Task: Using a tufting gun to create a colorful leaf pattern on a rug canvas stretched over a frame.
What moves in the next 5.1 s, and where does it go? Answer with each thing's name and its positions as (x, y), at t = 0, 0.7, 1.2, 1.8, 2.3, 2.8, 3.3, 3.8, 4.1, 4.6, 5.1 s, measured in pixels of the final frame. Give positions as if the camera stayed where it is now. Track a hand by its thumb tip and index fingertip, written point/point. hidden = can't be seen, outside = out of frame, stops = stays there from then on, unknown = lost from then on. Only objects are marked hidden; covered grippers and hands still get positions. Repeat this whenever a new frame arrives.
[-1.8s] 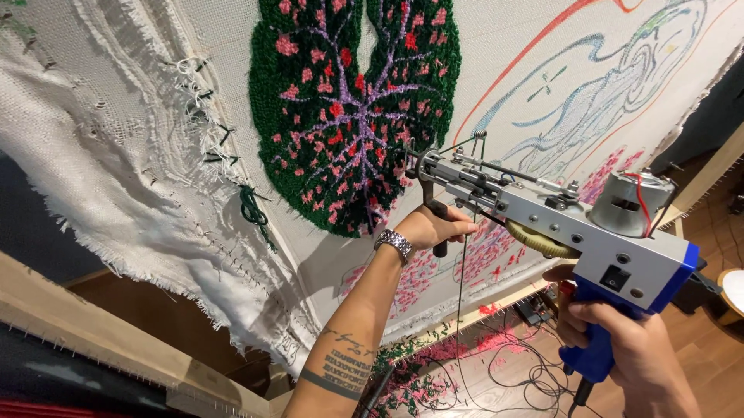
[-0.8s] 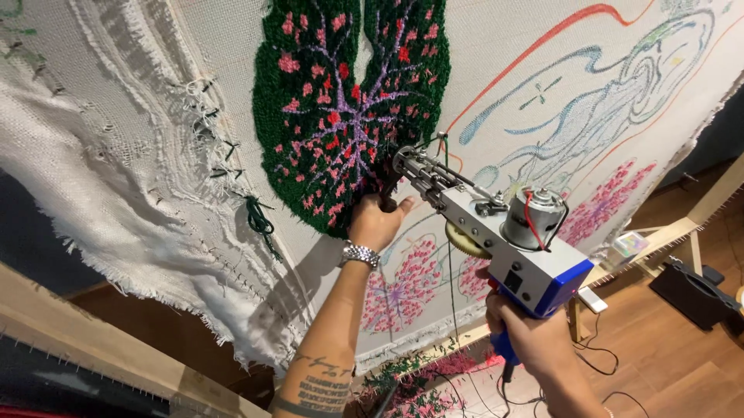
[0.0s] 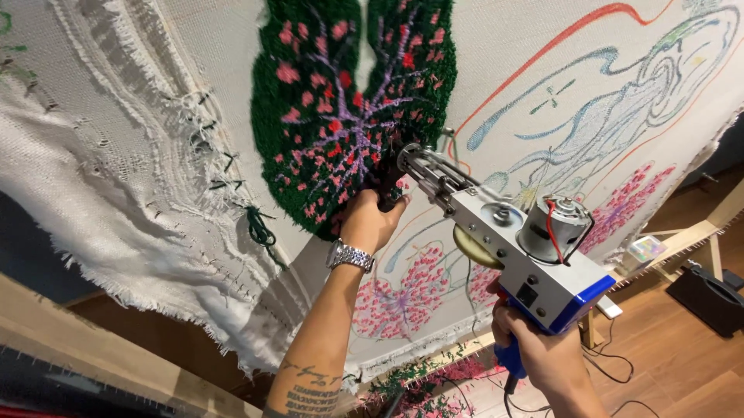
silver and blue tufting gun: (506, 238) (596, 273) (576, 262) (573, 260) (557, 251) (515, 240) (523, 228) (541, 241) (583, 258) (594, 260) (581, 254)
dark green yarn strand: (468, 284) (486, 306) (478, 320) (478, 329) (480, 306) (480, 306) (480, 306) (480, 306) (506, 316) (495, 334) (481, 316)
left hand: (409, 203)/(378, 201) (494, 241)/(504, 249) (486, 266)/(471, 269) (482, 261)/(470, 264) (478, 257)/(472, 256) (449, 218)/(439, 216) (448, 207)/(441, 204) (459, 213)/(455, 213) (483, 234)/(491, 234) (498, 237)/(505, 242) (498, 254)/(492, 257)
right hand: (505, 314)/(501, 298) (601, 362)/(587, 328) (592, 354)/(582, 331) (586, 351)/(578, 335) (571, 337)/(553, 309) (517, 314)/(513, 296) (524, 307)/(514, 287) (545, 318)/(530, 290) (596, 345)/(588, 329) (608, 349)/(604, 332) (596, 342)/(569, 307)

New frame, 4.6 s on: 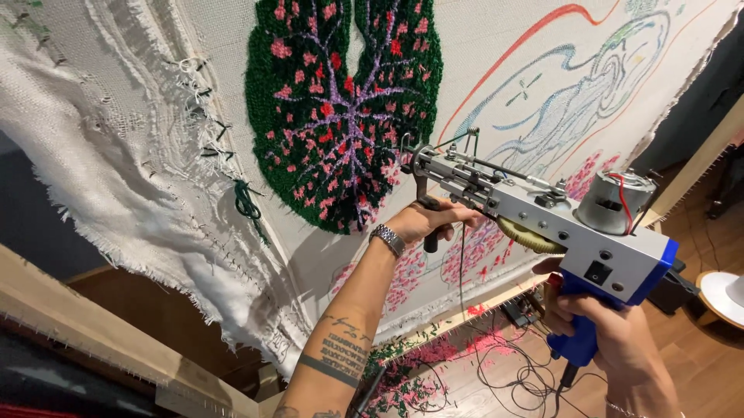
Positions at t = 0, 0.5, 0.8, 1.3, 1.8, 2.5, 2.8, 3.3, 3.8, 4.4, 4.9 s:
silver and blue tufting gun: (551, 224) (540, 220) (535, 217) (495, 206) (491, 204) (511, 211) (549, 221) (546, 228) (537, 224) (505, 211) (485, 212)
dark green yarn strand: (462, 267) (451, 267) (459, 265) (453, 251) (453, 251) (453, 251) (483, 258) (474, 264) (467, 264) (464, 218) (464, 218)
left hand: (467, 209)/(474, 214) (468, 226)/(463, 230) (464, 223)/(459, 225) (438, 198)/(436, 205) (428, 189)/(430, 198) (439, 191)/(438, 196) (469, 211)/(475, 216) (476, 222)/(472, 225) (468, 226)/(463, 229) (449, 203)/(446, 209) (431, 195)/(423, 203)
right hand: (564, 301)/(560, 287) (553, 295)/(530, 267) (548, 291)/(528, 269) (501, 270)/(487, 252) (492, 266)/(483, 252) (519, 276)/(504, 256) (565, 298)/(562, 292) (560, 302)/(545, 281) (553, 301)/(534, 276) (510, 277)/(500, 261) (491, 270)/(484, 255)

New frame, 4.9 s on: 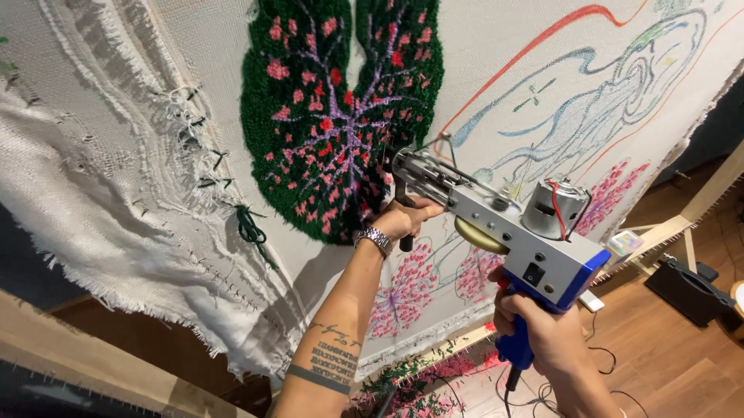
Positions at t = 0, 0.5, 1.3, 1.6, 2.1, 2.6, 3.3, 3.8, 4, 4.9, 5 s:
silver and blue tufting gun: (500, 230) (504, 226) (523, 239) (565, 251) (574, 261) (566, 251) (551, 242) (493, 238) (485, 237) stops
dark green yarn strand: (455, 279) (455, 279) (455, 279) (455, 279) (455, 279) (493, 308) (491, 305) (503, 292) stops
left hand: (442, 209)/(433, 216) (443, 205)/(440, 208) (448, 213)/(433, 217) (477, 234)/(475, 243) (485, 238)/(481, 246) (489, 239)/(485, 246) (481, 235)/(476, 242) (435, 211)/(426, 215) (427, 210)/(421, 208) (422, 202)/(421, 198) (424, 201)/(425, 192)
right hand: (506, 298)/(498, 281) (508, 297)/(497, 278) (530, 314)/(520, 293) (584, 337)/(570, 313) (597, 346)/(582, 322) (587, 334)/(580, 323) (570, 327)/(546, 296) (498, 310)/(497, 291) (488, 307)/(485, 288) stops

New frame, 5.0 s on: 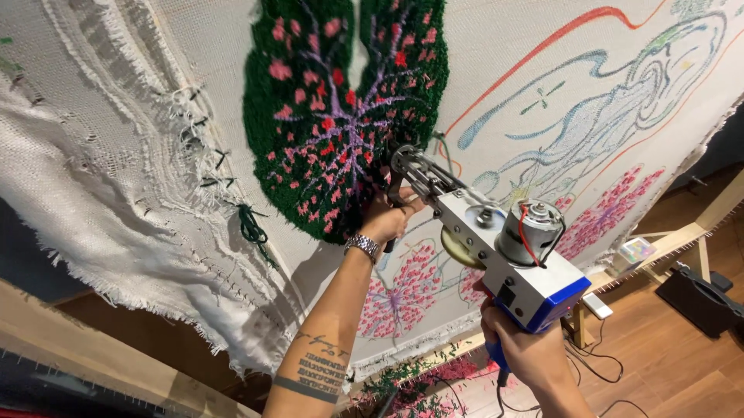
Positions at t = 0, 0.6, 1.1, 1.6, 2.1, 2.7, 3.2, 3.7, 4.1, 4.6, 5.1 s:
silver and blue tufting gun: (486, 242) (488, 243) (499, 242) (505, 243) (588, 270) (649, 291) (503, 254) (419, 292) (422, 299) (471, 291) (552, 300)
dark green yarn strand: (500, 301) (500, 301) (500, 301) (500, 301) (500, 301) (525, 328) (387, 366) stops
left hand: (427, 204)/(428, 195) (426, 201)/(426, 194) (423, 204)/(420, 199) (425, 200)/(424, 194) (476, 226)/(492, 214) (523, 262)/(533, 265) (413, 274)/(419, 284) (363, 323)/(373, 324) (369, 323)/(371, 321) (396, 311)/(398, 314) (494, 351)/(487, 335)
right hand: (488, 313)/(484, 293) (493, 313)/(492, 298) (501, 314)/(497, 295) (506, 313)/(505, 289) (600, 360)/(595, 317) (673, 384)/(649, 352) (697, 221)/(573, 210) (412, 159)/(419, 156) (455, 168)/(459, 174) (541, 318)/(504, 311) (608, 343)/(605, 346)

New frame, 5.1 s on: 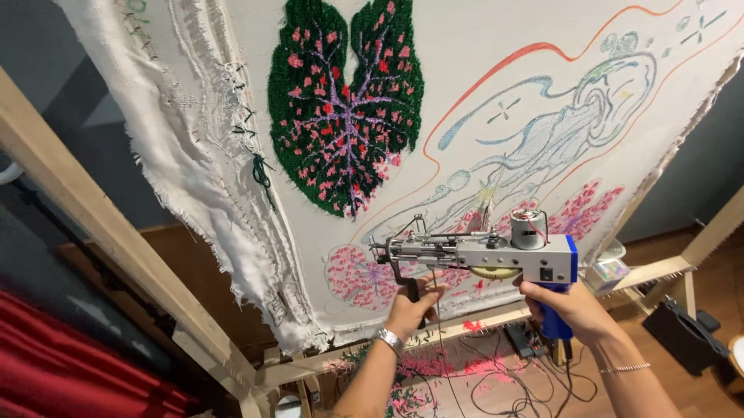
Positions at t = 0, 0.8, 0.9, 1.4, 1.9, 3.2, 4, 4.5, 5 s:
silver and blue tufting gun: (488, 253) (493, 243) (453, 218) (387, 258) (426, 278) (520, 272) (535, 269) (519, 247) (508, 230)
dark green yarn strand: (439, 325) (466, 310) (461, 304) (549, 286) (607, 196) (368, 222) stops
left hand: (440, 291)/(437, 282) (438, 258)/(450, 267) (393, 235)/(405, 246) (347, 261)/(346, 272) (379, 288)/(384, 294) (434, 272)/(438, 272) (453, 275)/(449, 275) (446, 230)/(444, 224) (437, 216)/(434, 221)
right hand: (525, 286)/(528, 293) (503, 378)/(517, 390) (548, 383)/(563, 396) (627, 238)/(619, 239) (597, 160)/(590, 163) (534, 309)/(533, 316) (546, 308)/(542, 308) (517, 285)/(522, 283) (500, 266)/(504, 261)

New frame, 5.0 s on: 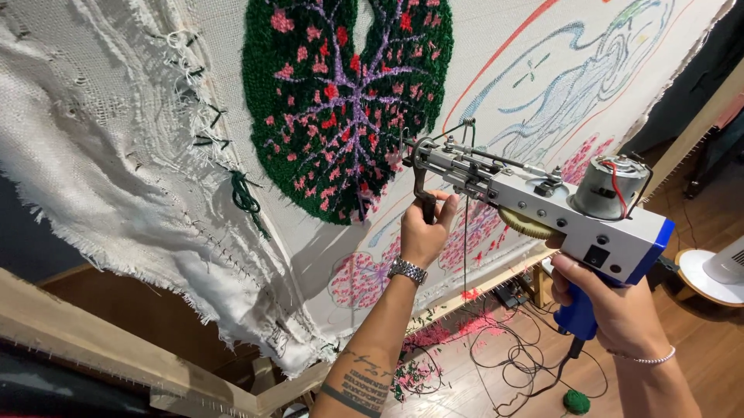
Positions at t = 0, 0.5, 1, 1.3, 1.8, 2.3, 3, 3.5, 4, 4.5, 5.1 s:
silver and blue tufting gun: (556, 211) (535, 209) (465, 216) (483, 212) (525, 233) (513, 222) (469, 206) (475, 197) (456, 201) (461, 204) (470, 204)
left hand: (456, 199)/(447, 203) (447, 195)/(438, 202) (406, 182)/(400, 189) (405, 189)/(391, 201) (422, 208)/(412, 220) (417, 203)/(405, 219) (394, 183)/(381, 199) (380, 177)/(361, 185) (371, 174)/(352, 184) (368, 174)/(350, 183) (379, 173)/(356, 184)
right hand: (563, 260)/(560, 250) (541, 252)/(541, 249) (468, 272)/(481, 243) (490, 277)/(491, 262) (538, 309)/(529, 287) (529, 299)/(515, 275) (487, 270)/(489, 251) (480, 259)/(468, 244) (466, 264)/(465, 255) (464, 275)/(463, 263) (477, 277)/(471, 253)

